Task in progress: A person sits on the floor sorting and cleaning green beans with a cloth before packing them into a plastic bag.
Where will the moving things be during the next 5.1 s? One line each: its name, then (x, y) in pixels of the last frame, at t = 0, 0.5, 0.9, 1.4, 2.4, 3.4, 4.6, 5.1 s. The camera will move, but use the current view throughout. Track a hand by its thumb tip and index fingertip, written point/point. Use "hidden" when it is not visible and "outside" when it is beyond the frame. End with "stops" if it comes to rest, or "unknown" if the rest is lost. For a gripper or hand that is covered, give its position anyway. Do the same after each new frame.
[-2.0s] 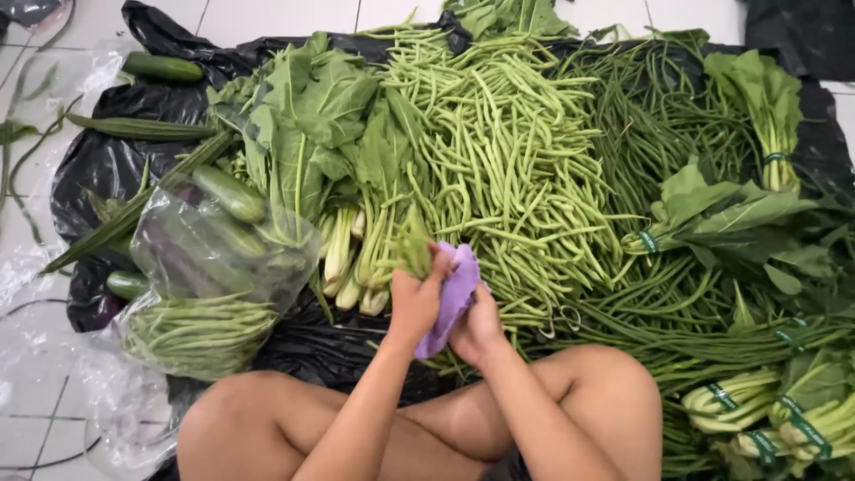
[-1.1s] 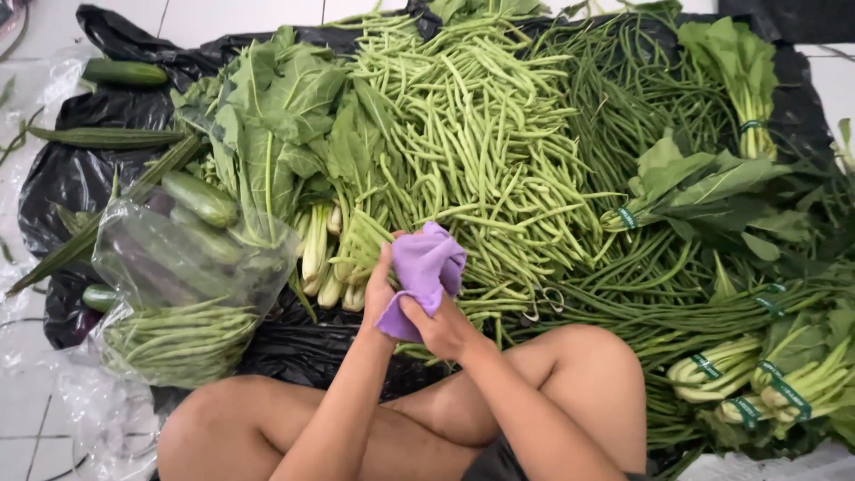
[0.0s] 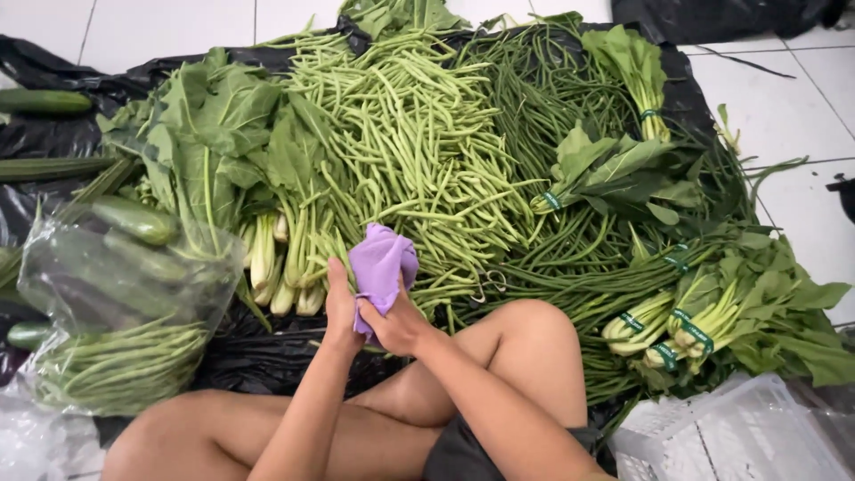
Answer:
purple cloth: (382, 270) (385, 265) (402, 251) (377, 255) (367, 255) (372, 269) (371, 265) (380, 258)
handful of green beans: (347, 283) (351, 288) (347, 291) (358, 293) (355, 294) (340, 285) (341, 272) (353, 266)
left hand: (330, 252)/(344, 261) (356, 264)/(360, 261) (329, 240)/(342, 268) (342, 259)/(353, 256) (326, 249)/(348, 253) (322, 245)/(334, 249) (361, 268)/(340, 247) (368, 286)/(362, 250)
right hand: (348, 293)/(389, 253) (351, 271)/(356, 274) (404, 273)/(411, 238) (353, 285)/(350, 270) (335, 286)/(340, 266) (356, 307)/(357, 308) (359, 295)/(361, 313) (357, 284)/(352, 294)

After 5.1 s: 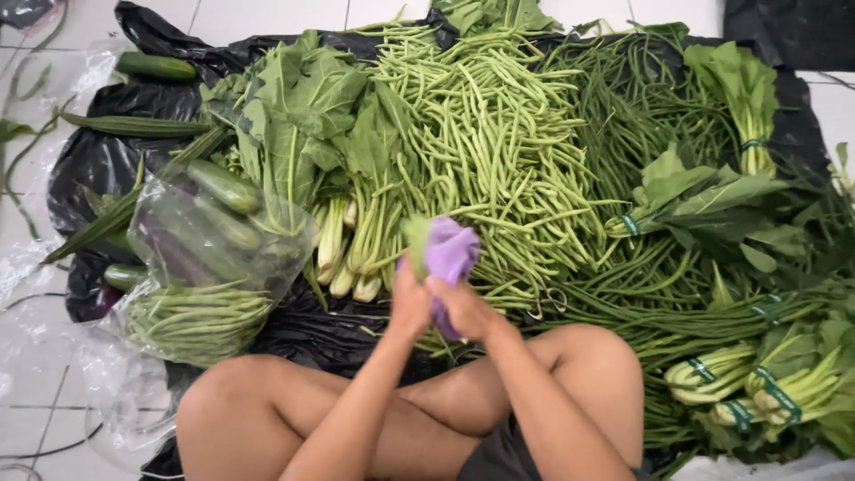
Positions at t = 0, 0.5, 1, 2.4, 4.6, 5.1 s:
purple cloth: (450, 258) (448, 261) (458, 252) (442, 252) (433, 257) (434, 259)
handful of green beans: (421, 261) (460, 268) (455, 267) (427, 275) stops
left hand: (432, 282)/(431, 247) (465, 311)/(454, 259) (444, 286)/(439, 237) (430, 263)/(424, 244) unknown
right hand: (425, 279)/(416, 287) (446, 242)/(442, 246) (499, 220)/(465, 223) (421, 262)/(415, 266) (414, 276)/(436, 258) (411, 281)/(430, 258)

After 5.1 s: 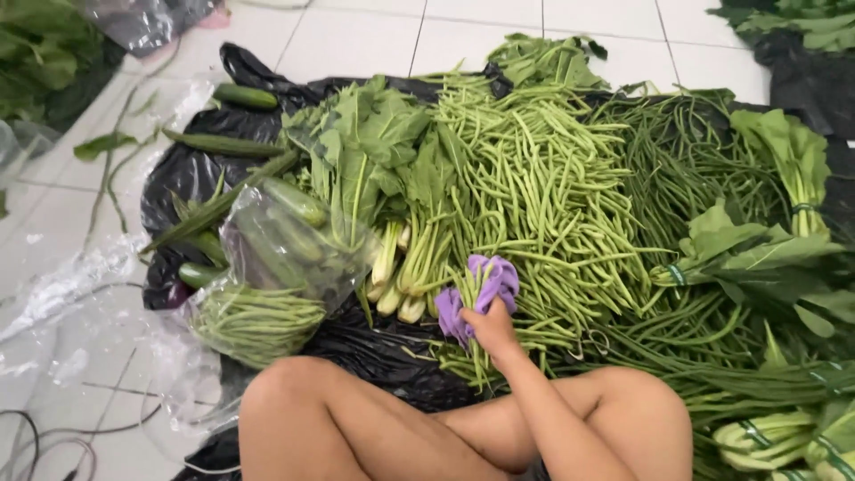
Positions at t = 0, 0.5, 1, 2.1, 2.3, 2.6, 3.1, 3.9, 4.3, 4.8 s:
purple cloth: (478, 293) (505, 283) (481, 284) (484, 287) (485, 288) (485, 282) (489, 298) (591, 345) (543, 339) (529, 337)
handful of green beans: (474, 310) (491, 313) (479, 309) (460, 304) (463, 304) (451, 303) (441, 312) (452, 332) (438, 312) (438, 303)
right hand: (455, 312)/(473, 292) (480, 294)/(486, 291) (474, 287)/(485, 286) (470, 296)/(464, 298) (468, 299)/(459, 303) (462, 296)/(455, 291) (492, 311)/(497, 301) (625, 356)/(642, 309) (555, 311)/(569, 300) (573, 298)/(558, 292)

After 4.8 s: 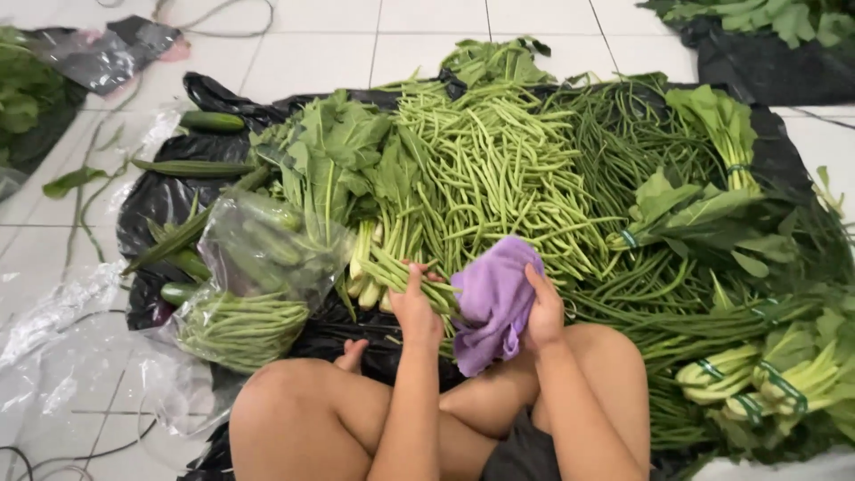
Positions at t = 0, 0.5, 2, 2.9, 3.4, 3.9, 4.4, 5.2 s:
purple cloth: (494, 302) (473, 314) (451, 279) (453, 274) (451, 276) (447, 280) (454, 272) (498, 277)
handful of green beans: (412, 283) (399, 280) hidden (420, 298) (430, 304) (397, 283) (417, 272) (428, 278)
left hand: (407, 264)/(409, 266) (382, 259)/(398, 274) (400, 264)/(417, 271) (412, 271)/(421, 271) (421, 274)/(440, 272) (389, 264)/(396, 265) (435, 270)/(426, 260) (430, 254)/(445, 261)
right hand: (528, 262)/(516, 260) (482, 281)/(480, 276) (418, 295)/(416, 268) (421, 285)/(415, 264) (434, 279)/(430, 257) (418, 303)/(402, 283) (460, 261)/(452, 261) (482, 276)/(479, 266)

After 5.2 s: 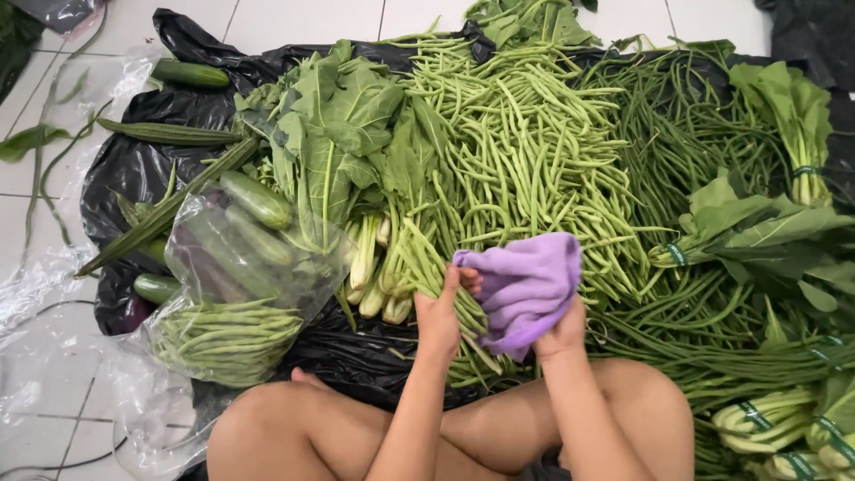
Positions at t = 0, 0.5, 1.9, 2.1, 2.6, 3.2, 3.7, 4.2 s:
purple cloth: (525, 289) (491, 293) (484, 345) (481, 330) (465, 323) (476, 300) (474, 295) (470, 293)
handful of green beans: (445, 291) (436, 294) (441, 295) (426, 287) (376, 294) (472, 292) (467, 309) (463, 326)
left hand: (450, 263)/(466, 271) (450, 272)/(459, 264) (479, 311)/(463, 283) (450, 286)/(442, 274) (363, 266)/(376, 269) (462, 283)/(463, 261) (489, 316)/(477, 278) (486, 331)/(446, 280)
right hand: (507, 287)/(503, 273) (444, 312)/(455, 280) (448, 359)/(441, 316) (444, 345)/(441, 307) (423, 333)/(426, 316) (473, 292)/(476, 278) (501, 271)/(492, 272) (459, 288)/(466, 263)

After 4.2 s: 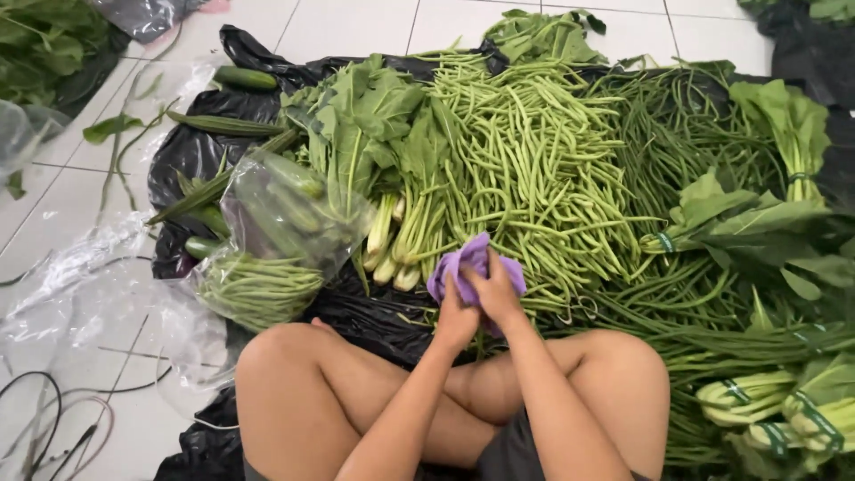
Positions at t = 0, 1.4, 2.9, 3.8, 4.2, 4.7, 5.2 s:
purple cloth: (476, 275) (471, 280) (478, 278) (473, 307) stops
handful of green beans: (468, 305) (489, 331) (487, 318) (378, 280) (391, 276) (445, 280) (432, 275)
left hand: (487, 308)/(456, 266) (510, 313)/(505, 307) (510, 303)/(506, 305) (354, 249)/(359, 266) (372, 243)/(371, 258) (457, 250)/(446, 254) (440, 250)/(434, 252)
right hand: (465, 269)/(473, 250) (483, 263)/(482, 278) (505, 254)/(498, 256) (503, 309)/(486, 291) (477, 270)/(450, 259) (468, 264)/(448, 266) (476, 276)/(466, 287)

